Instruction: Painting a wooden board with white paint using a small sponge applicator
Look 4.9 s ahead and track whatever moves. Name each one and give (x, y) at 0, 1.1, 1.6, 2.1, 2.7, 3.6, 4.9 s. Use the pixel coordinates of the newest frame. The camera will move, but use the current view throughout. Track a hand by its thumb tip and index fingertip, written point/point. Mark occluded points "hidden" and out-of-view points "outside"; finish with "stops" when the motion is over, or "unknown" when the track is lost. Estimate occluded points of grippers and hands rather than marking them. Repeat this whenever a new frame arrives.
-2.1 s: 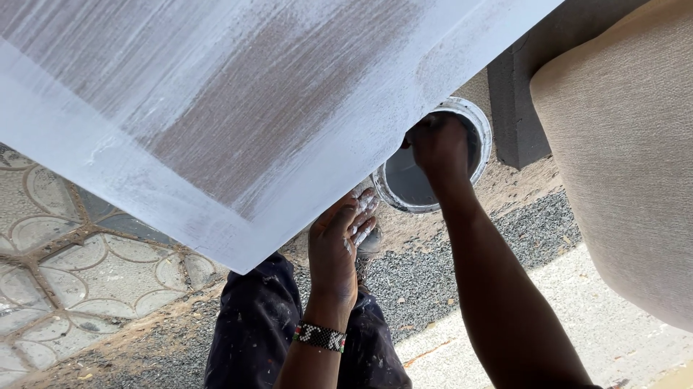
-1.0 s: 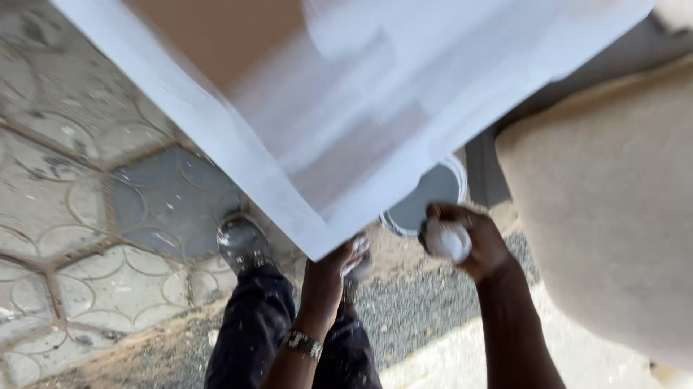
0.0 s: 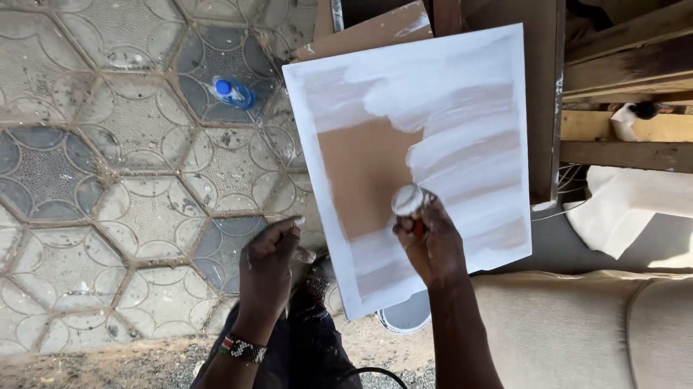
small round paint applicator: (408, 205) (338, 168) (315, 137) (319, 122) (280, 139) (470, 79) (311, 248)
left hand: (294, 232)/(301, 217) (245, 100)/(240, 77) (230, 105)/(219, 75) (229, 101)/(225, 78) (228, 94)/(233, 79) (327, 115)/(331, 113) (317, 228)/(321, 210)
right hand: (424, 204)/(419, 191) (345, 170)/(351, 156) (322, 140)/(323, 133) (331, 131)/(331, 121) (282, 149)/(281, 130) (468, 80)/(466, 76) (312, 251)/(315, 244)

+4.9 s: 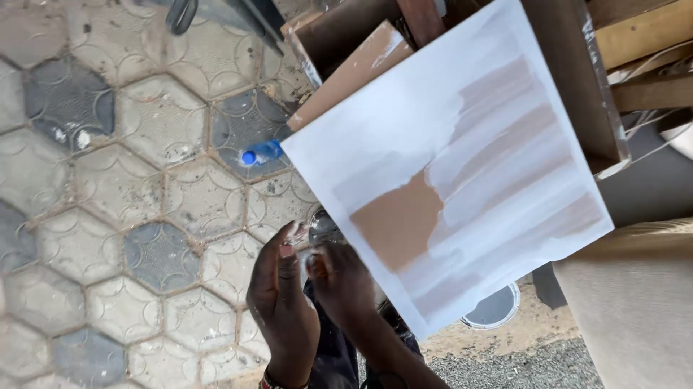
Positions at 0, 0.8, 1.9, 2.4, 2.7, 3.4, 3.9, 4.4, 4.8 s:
small round paint applicator: (315, 259) (464, 228) (456, 243) (458, 248) (523, 273) (423, 170) (352, 198) (396, 165) (366, 189)
left hand: (288, 252)/(295, 228) (453, 269)/(440, 253) (457, 245)/(447, 236) (458, 249)/(450, 242) (488, 301)/(485, 302) (300, 267)/(314, 268) (269, 250)/(280, 243) (284, 240)/(288, 236) (293, 226)/(298, 224)
right hand: (317, 262)/(318, 253) (461, 229)/(460, 231) (461, 245)/(463, 241) (477, 253)/(474, 251) (527, 261)/(514, 252) (404, 181)/(409, 170) (371, 190)/(367, 181) (394, 168)/(393, 162) (368, 188)/(366, 186)

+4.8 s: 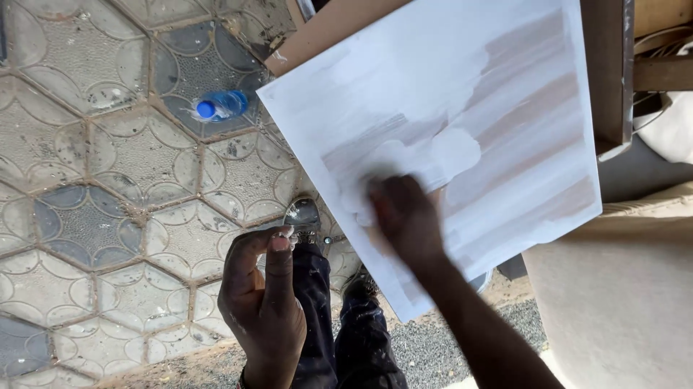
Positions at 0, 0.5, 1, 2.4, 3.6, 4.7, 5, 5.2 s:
small round paint applicator: (376, 192) (413, 148) (336, 172) (348, 247) (455, 220) (532, 301) (435, 255) (380, 256)
left hand: (283, 245)/(289, 240) (270, 240)/(275, 235) (278, 228)/(284, 221) (355, 265)/(358, 259) (448, 262)/(439, 259) (482, 340)/(484, 350) (272, 253)/(291, 263) (292, 241)/(303, 236)
right hand: (379, 191)/(377, 188) (418, 144)/(413, 139) (350, 172)/(345, 161) (352, 260)/(355, 251) (452, 222)/(452, 224) (528, 283)/(517, 276) (449, 252)/(444, 241) (386, 250)/(388, 248)

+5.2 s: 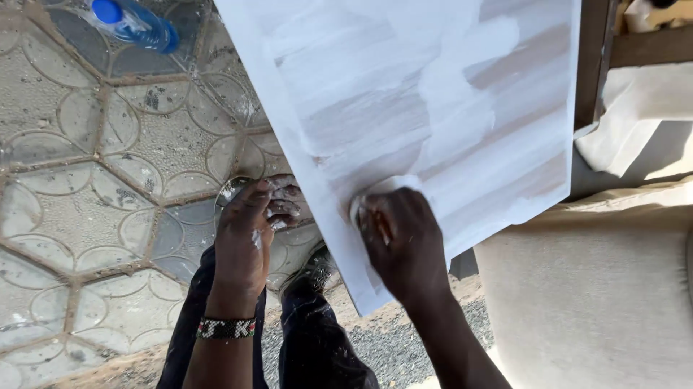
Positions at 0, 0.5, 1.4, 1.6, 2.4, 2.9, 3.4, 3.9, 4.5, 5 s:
small round paint applicator: (371, 216) (441, 173) (391, 175) (374, 166) (393, 126) (322, 102) (331, 207) (417, 223) (396, 202) (391, 217)
left hand: (258, 187)/(273, 183) (188, 167)/(246, 155) (173, 171)/(250, 161) (176, 165)/(253, 157) (163, 156)/(222, 132) (166, 170)/(234, 150) (289, 208)/(293, 204) (377, 237)/(364, 224) (404, 240)/(391, 233) (387, 231)/(379, 224)
right hand: (379, 209)/(383, 206) (425, 184)/(422, 181) (381, 170)/(375, 173) (368, 163)/(359, 166) (381, 123)/(376, 122) (323, 97)/(326, 79) (331, 202)/(332, 194) (411, 223)/(413, 217) (392, 204)/(396, 212) (401, 222)/(400, 216)

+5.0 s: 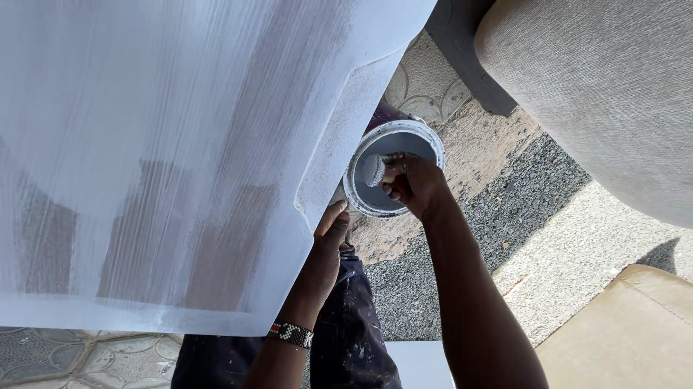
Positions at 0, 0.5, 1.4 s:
small round paint applicator: (378, 172) (380, 191) (391, 150)

